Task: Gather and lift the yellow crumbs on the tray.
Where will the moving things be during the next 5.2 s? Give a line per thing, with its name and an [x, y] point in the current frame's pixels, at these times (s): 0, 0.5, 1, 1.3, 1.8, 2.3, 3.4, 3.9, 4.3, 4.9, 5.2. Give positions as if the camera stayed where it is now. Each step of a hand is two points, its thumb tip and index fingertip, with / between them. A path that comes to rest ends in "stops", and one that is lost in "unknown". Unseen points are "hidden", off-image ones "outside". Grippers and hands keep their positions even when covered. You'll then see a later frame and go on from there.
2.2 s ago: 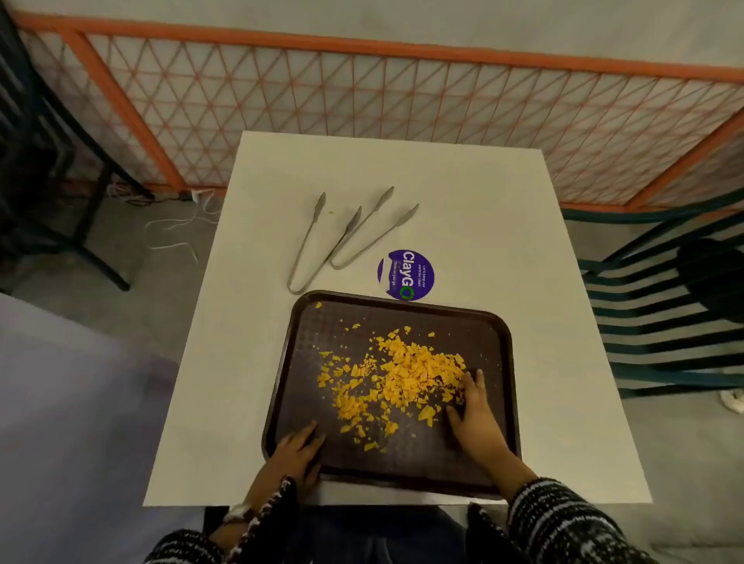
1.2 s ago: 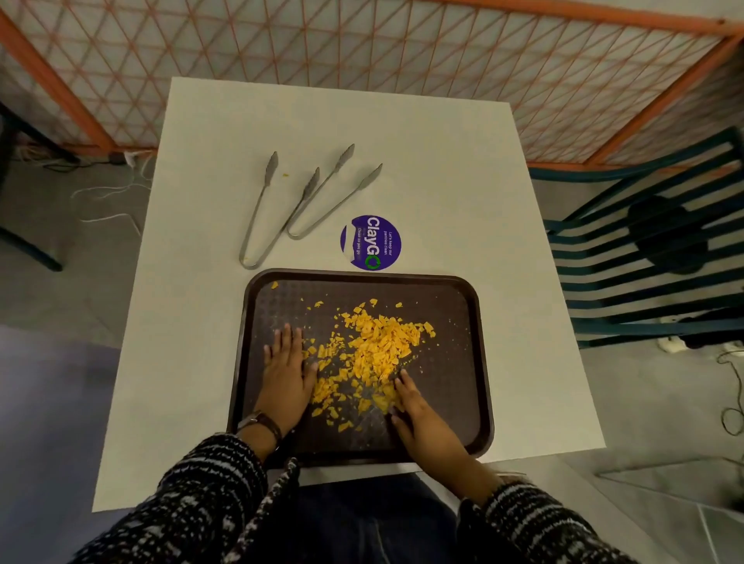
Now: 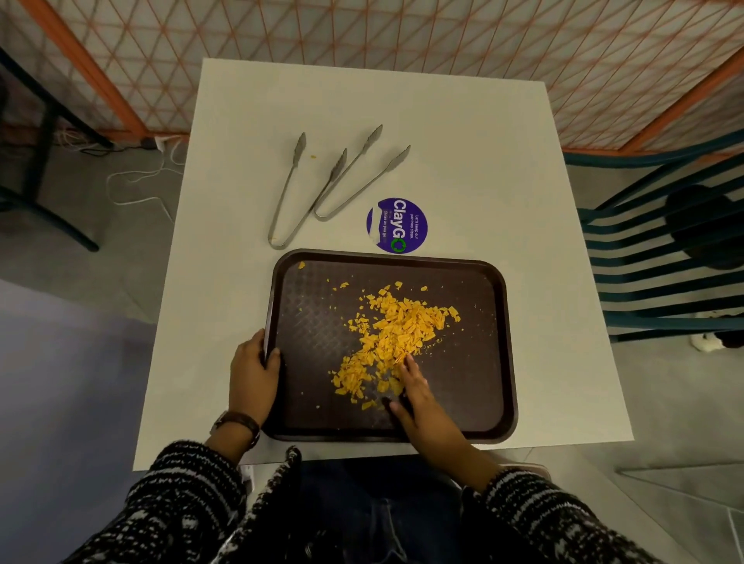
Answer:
brown plastic tray: [389, 344] [375, 346] [374, 346] [370, 346] [371, 345] [372, 343] [375, 351] stops
large pile of yellow crumbs: [387, 340] [381, 346] [375, 347] [376, 348] [367, 350] [367, 350] [365, 353] [373, 355] stops
left hand: [276, 346]/[273, 328] [256, 350]/[253, 338] [252, 348]/[248, 333] [252, 350]/[248, 335] [252, 350]/[248, 335] [252, 351]/[247, 336] [254, 360]/[249, 343] [255, 362]/[248, 345] [254, 363]/[248, 347] [255, 364]/[253, 344] [256, 365]/[255, 341]
right hand: [389, 401]/[404, 357] [452, 326]/[472, 300] [396, 354]/[409, 313] [438, 302]/[457, 278] [380, 316]/[383, 287] [381, 297]/[389, 271] [383, 341]/[405, 305] [442, 366]/[464, 343] [384, 365]/[410, 327] [396, 418]/[418, 339] [384, 383]/[413, 313]

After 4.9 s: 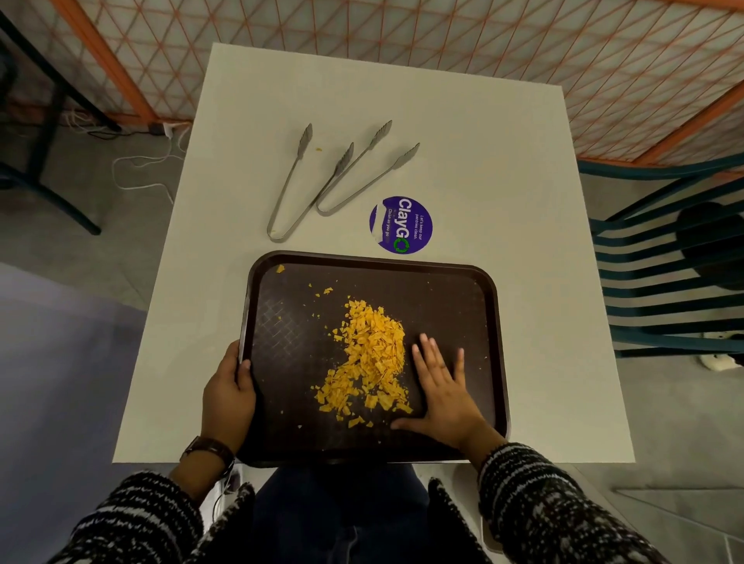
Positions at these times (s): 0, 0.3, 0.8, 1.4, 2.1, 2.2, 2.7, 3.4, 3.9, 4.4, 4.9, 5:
right hand: [389, 424]/[416, 343] [378, 387]/[412, 316] [361, 420]/[378, 349] [330, 433]/[350, 355] [282, 476]/[270, 430] [280, 483]/[273, 428] [280, 471]/[291, 404] [292, 430]/[322, 374] [255, 416]/[277, 341] [251, 422]/[264, 350] [250, 352]/[280, 299] [263, 353]/[299, 303]

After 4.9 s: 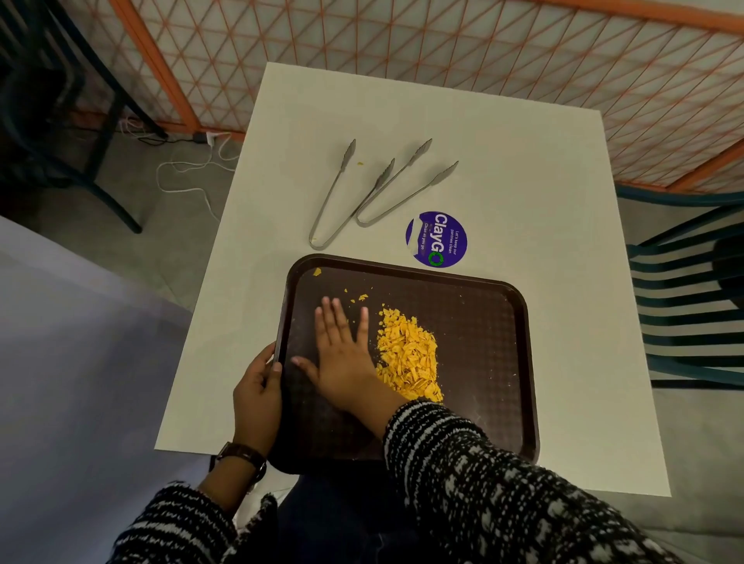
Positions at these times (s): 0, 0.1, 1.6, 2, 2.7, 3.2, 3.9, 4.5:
large pile of yellow crumbs: [407, 357] [409, 357] [406, 343] [413, 351] [404, 359] [392, 369] [385, 365] [394, 364]
left hand: [275, 364]/[276, 340] [276, 362]/[278, 338] [275, 364]/[275, 341] [276, 359]/[278, 339] [279, 354]/[279, 333] [278, 360]/[278, 341] [279, 359]/[280, 342] [372, 329]/[374, 304]
right hand: [292, 353]/[320, 304] [304, 355]/[338, 309] [276, 331]/[305, 280] [337, 316]/[385, 277] [454, 319]/[455, 294] [407, 336]/[394, 321] [399, 358]/[418, 330] [377, 423]/[426, 357]

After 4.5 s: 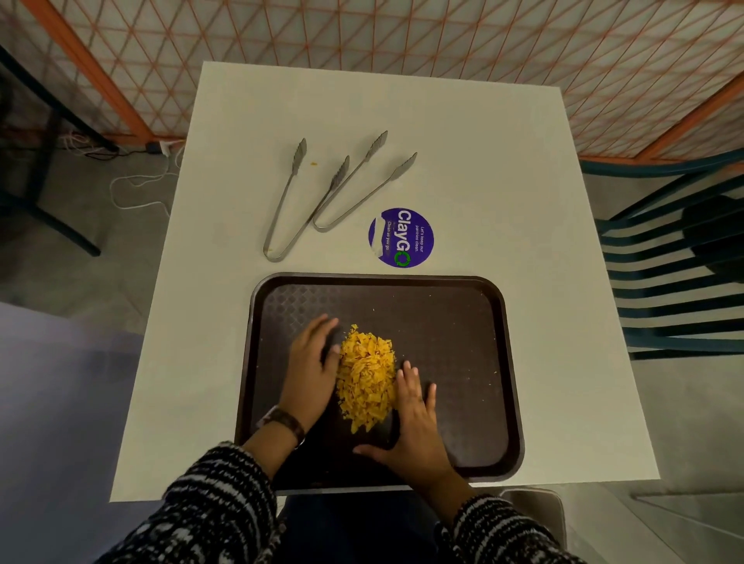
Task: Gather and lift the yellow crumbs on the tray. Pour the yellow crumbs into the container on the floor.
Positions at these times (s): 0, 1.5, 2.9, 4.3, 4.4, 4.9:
large pile of yellow crumbs: [366, 377] [372, 363] [383, 355] [582, 557] [577, 557] [525, 520]
left hand: [336, 344]/[337, 316] [371, 355]/[377, 335] [369, 334]/[388, 326] outside outside [553, 520]/[562, 531]
right hand: [350, 445]/[399, 366] [381, 352]/[372, 341] [404, 331]/[385, 329] outside outside [584, 548]/[560, 538]

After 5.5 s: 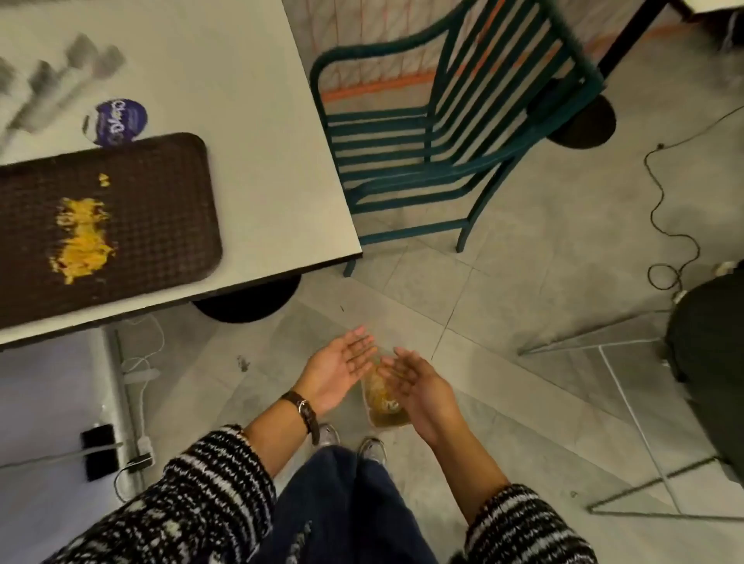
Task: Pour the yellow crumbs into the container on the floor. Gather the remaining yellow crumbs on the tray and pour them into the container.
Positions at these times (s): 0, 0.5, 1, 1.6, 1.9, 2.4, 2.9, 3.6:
small pile of yellow crumbs: [81, 241] [81, 241] [81, 241] [81, 241] [92, 243] [104, 255] [89, 267] [85, 265]
left hand: [354, 334]/[370, 328] [133, 284]/[159, 266] outside/[20, 214] [11, 223]/[28, 217] outside/[6, 217] outside outside outside
right hand: [408, 357]/[391, 355] [241, 273]/[217, 278] [87, 214]/[68, 217] [102, 208]/[95, 211] [73, 175]/[75, 167] [54, 193]/[55, 190] [33, 234]/[45, 239] [40, 292]/[52, 213]

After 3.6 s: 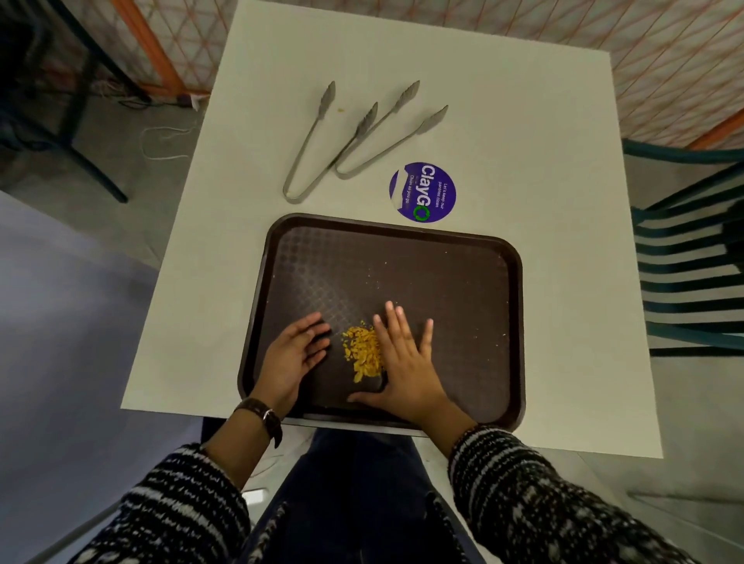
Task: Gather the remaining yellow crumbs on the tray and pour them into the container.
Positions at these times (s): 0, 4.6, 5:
small pile of yellow crumbs: [363, 350] [556, 530] [535, 503]
left hand: [314, 327]/[323, 313] [571, 528]/[567, 521] [554, 497]/[542, 501]

